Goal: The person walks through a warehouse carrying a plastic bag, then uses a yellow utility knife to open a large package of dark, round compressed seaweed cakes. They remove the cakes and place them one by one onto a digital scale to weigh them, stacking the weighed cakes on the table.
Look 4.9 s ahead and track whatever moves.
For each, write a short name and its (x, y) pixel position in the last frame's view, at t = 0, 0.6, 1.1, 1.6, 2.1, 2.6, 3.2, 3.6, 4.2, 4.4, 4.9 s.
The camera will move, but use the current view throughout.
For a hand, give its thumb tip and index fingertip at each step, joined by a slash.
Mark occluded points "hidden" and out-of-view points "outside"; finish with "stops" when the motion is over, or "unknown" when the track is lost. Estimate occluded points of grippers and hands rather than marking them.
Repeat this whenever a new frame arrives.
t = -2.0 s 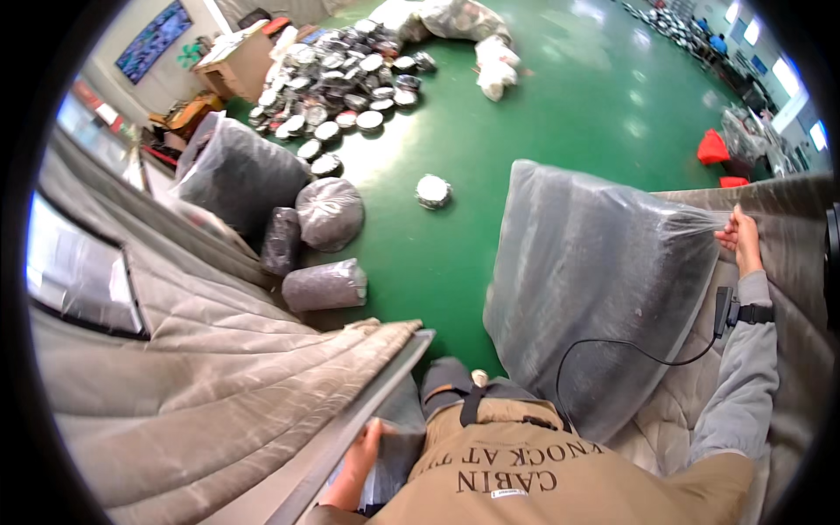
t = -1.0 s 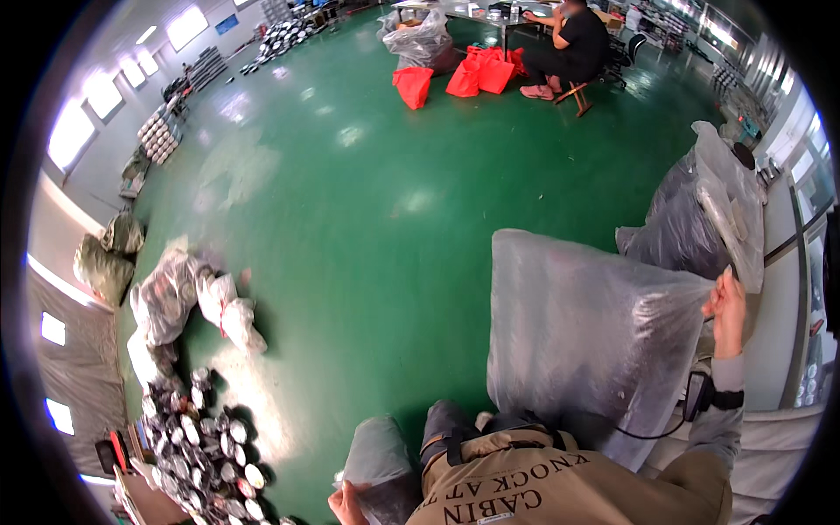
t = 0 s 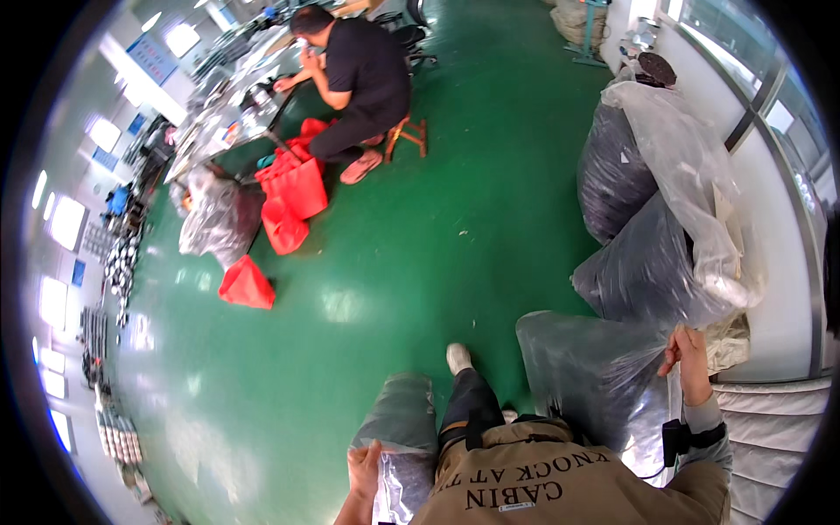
large plastic bag of seaweed cakes: (601, 381) (562, 102) (562, 29) (573, 9) outside outside outside outside outside outside outside
large plastic bag of seaweed cakes: (398, 444) (428, 126) (487, 53) (493, 15) outside outside outside outside outside outside outside
left hand: (377, 441)/(388, 451) (399, 111)/(404, 119) (460, 33)/(461, 37) (487, 5)/(487, 7) outside outside outside outside outside outside outside
right hand: (680, 325)/(672, 349) (608, 86)/(603, 96) (581, 27)/(576, 31) (579, 8)/(576, 10) outside outside outside outside outside outside outside

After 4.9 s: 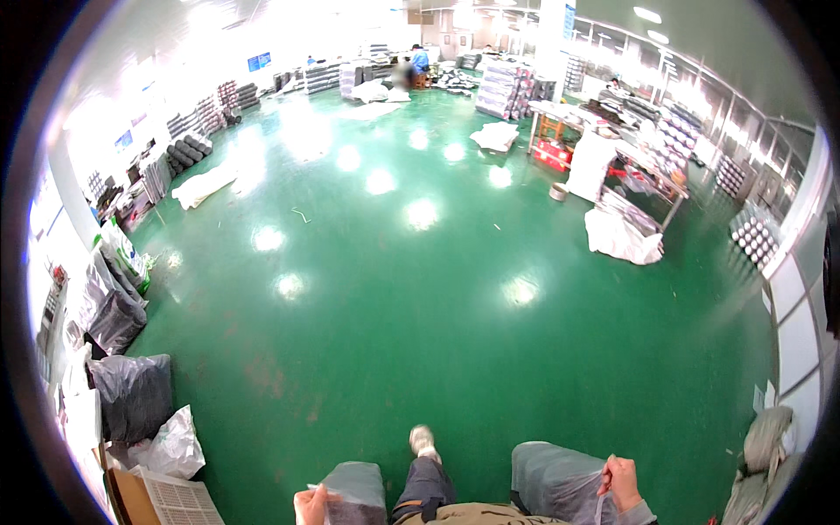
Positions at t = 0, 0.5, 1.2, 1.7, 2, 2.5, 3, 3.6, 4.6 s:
large plastic bag of seaweed cakes: (560, 484) (519, 309) (479, 173) (458, 133) (453, 118) (455, 103) (470, 93) (489, 88) (495, 87)
large plastic bag of seaweed cakes: (354, 495) (365, 298) (387, 165) (390, 129) (395, 114) (414, 99) (436, 90) (458, 87) (498, 93)
left hand: (326, 487)/(333, 495) (351, 237)/(359, 247) (380, 126)/(383, 129) (387, 100)/(389, 102) (396, 90)/(397, 92) (416, 79)/(416, 81) (443, 72)/(443, 74) (485, 73)/(482, 74) (501, 79)/(501, 80)
right hand: (612, 455)/(604, 475) (535, 235)/(532, 245) (479, 122)/(477, 125) (458, 94)/(457, 96) (456, 86)/(454, 87) (463, 76)/(461, 77) (475, 73)/(474, 74) (491, 74)/(488, 74) (497, 76)/(495, 77)

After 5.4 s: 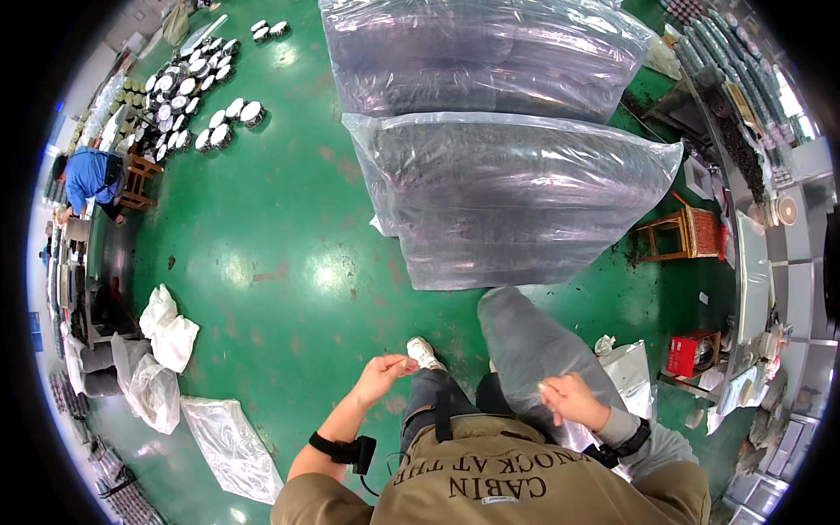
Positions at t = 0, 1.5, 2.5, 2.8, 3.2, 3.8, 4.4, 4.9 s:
large plastic bag of seaweed cakes: (545, 361) (542, 250) (542, 250) (542, 250) hidden hidden hidden hidden
stack of dark round seaweed cakes: hidden hidden (721, 99) (721, 99) (721, 99) (721, 99) (718, 102) (710, 67)
left hand: (406, 361)/(416, 363) (448, 289)/(445, 271) (706, 263)/(706, 258) (698, 232)/(697, 226) (698, 132)/(699, 130) (702, 89)/(700, 83) (711, 91)/(701, 89) (696, 56)/(690, 58)
right hand: (540, 386)/(546, 404) (643, 363)/(637, 364) (718, 311)/(714, 314) (724, 251)/(719, 249) (724, 179)/(720, 176) (725, 127)/(722, 131) (718, 134)/(712, 134) (719, 101)/(712, 96)

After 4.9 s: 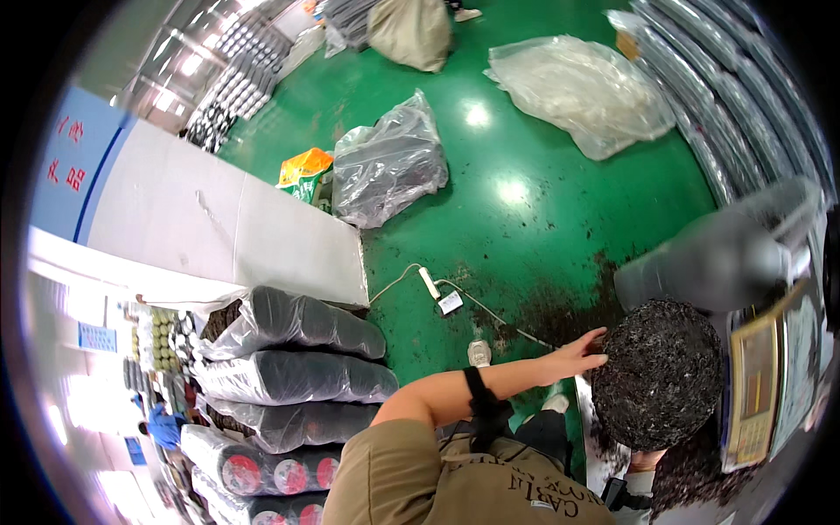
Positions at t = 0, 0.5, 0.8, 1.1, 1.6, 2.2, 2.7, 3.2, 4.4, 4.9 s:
stack of dark round seaweed cakes: (655, 374) (570, 175) (518, 82) (472, 16) outside outside outside outside outside hidden
left hand: (600, 359)/(601, 328) (385, 256)/(392, 250) (371, 238)/(378, 235) (395, 176)/(398, 180) (377, 60)/(377, 62) (340, 44)/(341, 46) (318, 55)/(321, 56) (297, 32)/(298, 33) (320, 11)/(322, 11) (339, 17)/(341, 19)
right hand: (669, 428)/(661, 408) (616, 234)/(601, 222) (572, 118)/(561, 116) (516, 33)/(508, 35) outside outside outside outside (326, 5)/(326, 6) (324, 23)/(325, 23)

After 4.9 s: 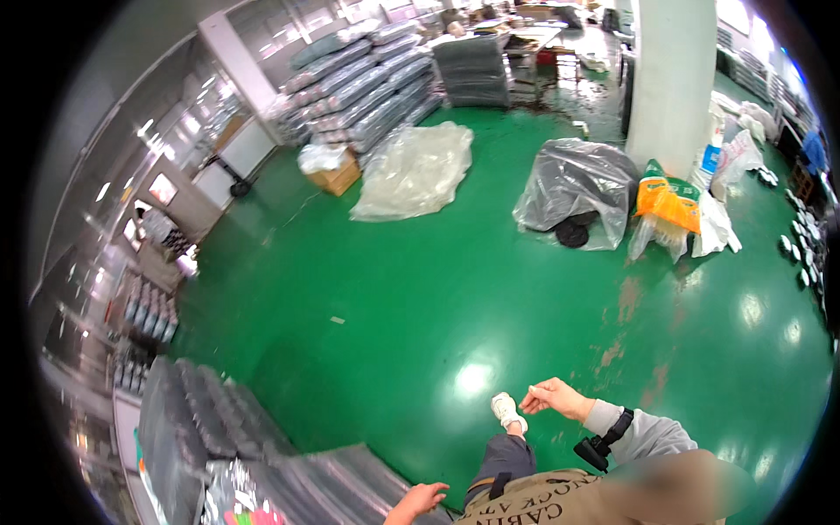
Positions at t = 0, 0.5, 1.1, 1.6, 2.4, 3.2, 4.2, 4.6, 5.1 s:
yellow utility knife: hidden hidden hidden hidden hidden (514, 33) (615, 32) (641, 39) (656, 46)
left hand: (443, 496)/(446, 488) (462, 226)/(465, 223) (435, 150)/(434, 153) (464, 83)/(466, 83) (495, 46)/(490, 44) (511, 33)/(509, 33) (595, 31)/(599, 31) (606, 33)/(608, 35) (611, 35)/(613, 37)
right hand: (531, 387)/(524, 404) (561, 206)/(555, 216) (492, 110)/(491, 115) (509, 70)/(508, 73) (541, 52)/(540, 54) (555, 46)/(554, 49) (616, 35)/(618, 37) (642, 41)/(644, 43) (656, 48)/(660, 51)

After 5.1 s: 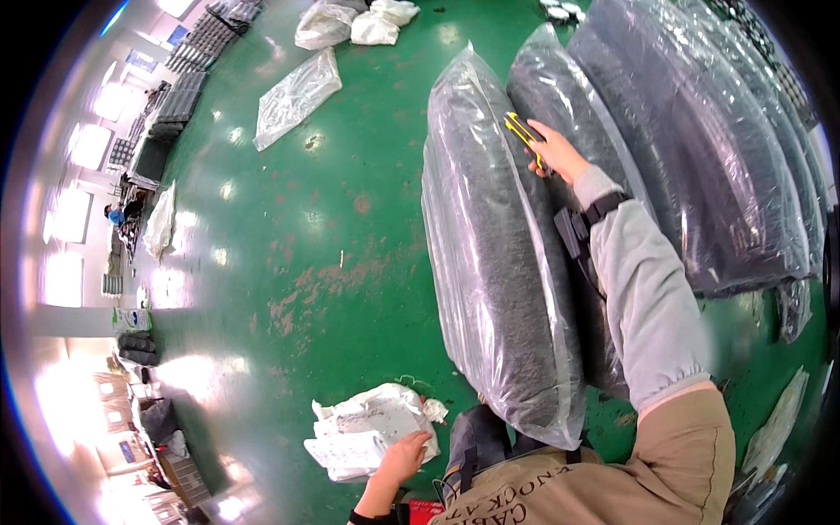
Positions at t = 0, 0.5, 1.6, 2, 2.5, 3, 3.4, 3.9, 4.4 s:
yellow utility knife: (526, 138) (597, 439) (656, 291) (609, 115) (608, 149) (700, 292) (775, 118) (770, 142) (770, 142)
left hand: (425, 449)/(430, 436) (451, 354)/(464, 340) (477, 317)/(476, 312) (479, 321)/(478, 320) (483, 323)/(482, 320) (485, 325)/(489, 316) (489, 326)/(487, 321) (498, 326)/(492, 327) (471, 338)/(465, 333)
right hand: (530, 146)/(527, 125) (610, 450)/(603, 422) (664, 318)/(667, 279) (622, 137)/(610, 109) (630, 183)/(620, 152) (701, 337)/(707, 300) (773, 160)/(771, 128) (630, 285)/(624, 257) (578, 404)/(581, 396)

